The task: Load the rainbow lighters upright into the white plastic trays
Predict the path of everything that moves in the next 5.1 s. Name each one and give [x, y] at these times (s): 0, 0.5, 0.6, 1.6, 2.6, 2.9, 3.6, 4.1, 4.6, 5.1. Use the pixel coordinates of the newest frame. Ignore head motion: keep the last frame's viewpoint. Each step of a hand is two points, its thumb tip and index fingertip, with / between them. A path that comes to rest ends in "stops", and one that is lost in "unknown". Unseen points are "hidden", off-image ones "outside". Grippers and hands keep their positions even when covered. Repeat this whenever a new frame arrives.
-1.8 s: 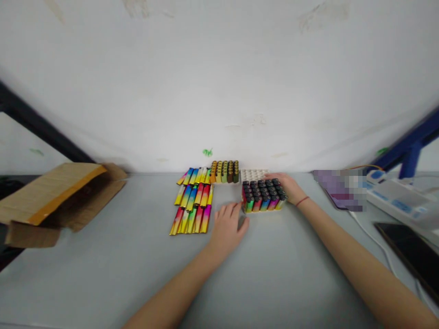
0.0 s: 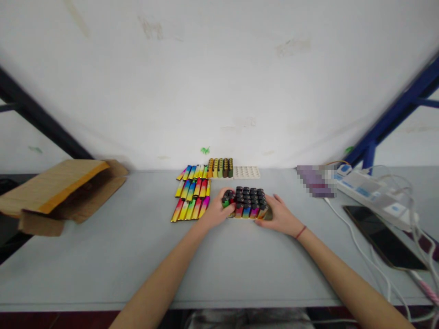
first bunch of rainbow lighters: [228, 198] [226, 197] [226, 198] [194, 217] [207, 200] [206, 202] [204, 203] [207, 206] [202, 206] hidden
green rainbow lighter: hidden hidden hidden [191, 218] [200, 246] [183, 210] [185, 203] [185, 202] [183, 206] [183, 206]
left hand: [234, 204]/[234, 194] [233, 199]/[232, 193] [233, 196]/[230, 191] [191, 198]/[206, 202] [207, 268]/[208, 259] [185, 227]/[190, 222] [198, 213]/[199, 199] [203, 220]/[200, 200] [235, 218]/[233, 189] [245, 207]/[246, 187]
right hand: [255, 221]/[254, 196] [255, 220]/[255, 195] [255, 220]/[255, 195] [171, 218]/[185, 207] [197, 202]/[205, 198] [200, 204]/[205, 201] [203, 205]/[205, 190] [206, 209]/[215, 196] [255, 211]/[267, 187] [250, 215]/[254, 192]

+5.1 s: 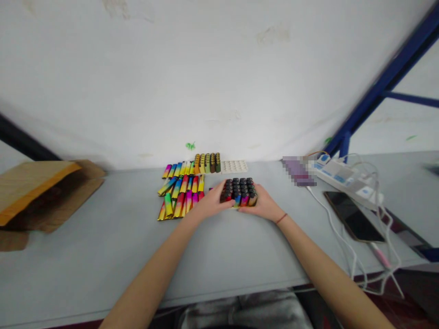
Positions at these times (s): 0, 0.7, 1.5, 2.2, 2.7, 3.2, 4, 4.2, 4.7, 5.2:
second bunch of rainbow lighters: [226, 190] [226, 189] [223, 189] [168, 167] [177, 167] [185, 167] [183, 171] [183, 171] hidden hidden
left hand: [233, 202]/[233, 182] [229, 198]/[228, 178] [230, 192]/[228, 185] [179, 167]/[173, 168] unknown

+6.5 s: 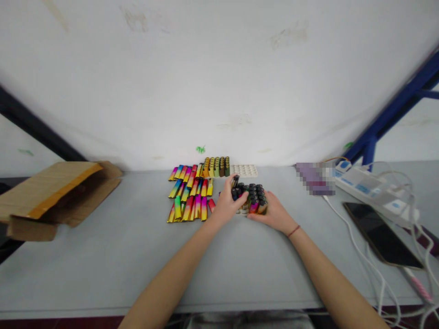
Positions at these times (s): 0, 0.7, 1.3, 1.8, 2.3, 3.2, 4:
third bunch of rainbow lighters: [237, 190] [195, 177] [184, 178] [182, 186] [174, 188] hidden hidden
left hand: [246, 193]/[237, 174] [204, 179]/[193, 169] [189, 176]/[180, 170] [183, 177]/[181, 177] [179, 181]/[178, 180] [180, 246]/[178, 243] [247, 208]/[240, 183]

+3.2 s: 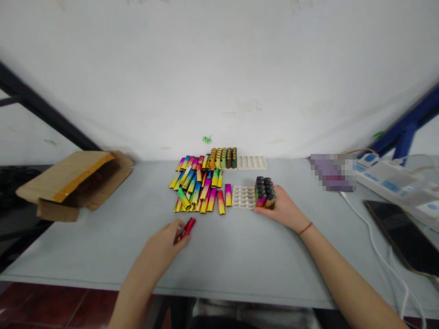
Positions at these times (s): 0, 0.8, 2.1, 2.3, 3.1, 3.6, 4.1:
fourth bunch of rainbow lighters: [260, 191] [260, 191] [252, 185] [252, 186] [183, 157] [191, 158] [185, 160]
left hand: [186, 235]/[184, 232] [253, 201]/[246, 176] [259, 192]/[257, 184] [260, 194]/[256, 185] [193, 157]/[188, 157] [198, 158]/[188, 161] [187, 161]/[185, 160]

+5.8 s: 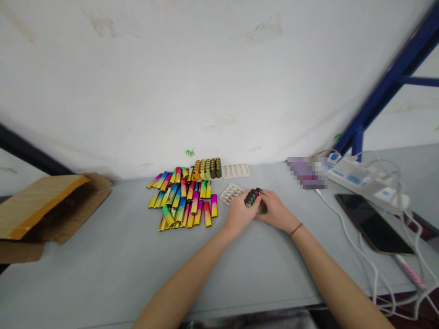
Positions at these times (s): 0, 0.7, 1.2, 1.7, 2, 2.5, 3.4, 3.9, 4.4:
white plastic tray: [237, 197] [237, 196] [235, 196] [237, 193] [238, 192] [242, 195] [238, 196] [237, 199] [249, 195]
fifth bunch of rainbow lighters: [252, 197] [251, 197] [249, 195] [247, 199] [245, 198] [244, 197] [239, 200] [227, 192] [163, 208]
orange and gold lighter: [263, 207] [263, 207] [258, 208] [268, 186] [266, 199] [271, 196] [260, 208] [259, 208] [279, 196]
left hand: [259, 197]/[260, 193] [258, 196]/[258, 194] [257, 195]/[256, 194] [258, 202]/[253, 195] [255, 199]/[251, 194] [254, 196]/[251, 191] [249, 203]/[245, 196] [241, 196]/[236, 196] [168, 198]/[171, 197]
right hand: [249, 214]/[250, 199] [246, 215]/[250, 197] [244, 215]/[249, 196] [264, 194]/[261, 194] [253, 209]/[256, 200] [258, 203]/[260, 195] [253, 211]/[248, 204] [252, 212]/[247, 204] [276, 201]/[273, 195]

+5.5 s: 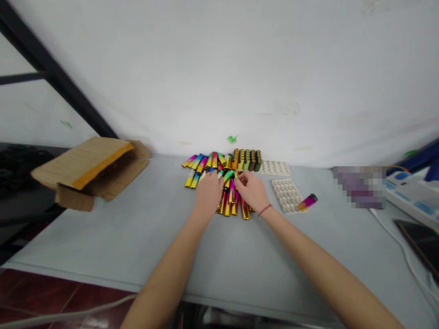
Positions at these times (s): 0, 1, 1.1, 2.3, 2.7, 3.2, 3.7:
white plastic tray: [288, 196] [288, 193] [287, 192] [290, 201] [290, 201] [288, 195] [304, 170]
purple and gold lighter: [307, 203] [309, 201] [311, 198] [263, 183] [261, 182] stops
left hand: [221, 177]/[218, 175] [298, 227]/[296, 211] [301, 230]/[297, 211] [312, 259]/[310, 241] [312, 258]/[309, 239] [308, 251]/[307, 237] [304, 250]/[306, 239]
right hand: [236, 179]/[236, 183] [303, 199]/[307, 204] [307, 197]/[310, 203] [257, 183]/[264, 182] [256, 179]/[261, 184] [287, 204]/[287, 196] [312, 180]/[303, 177]

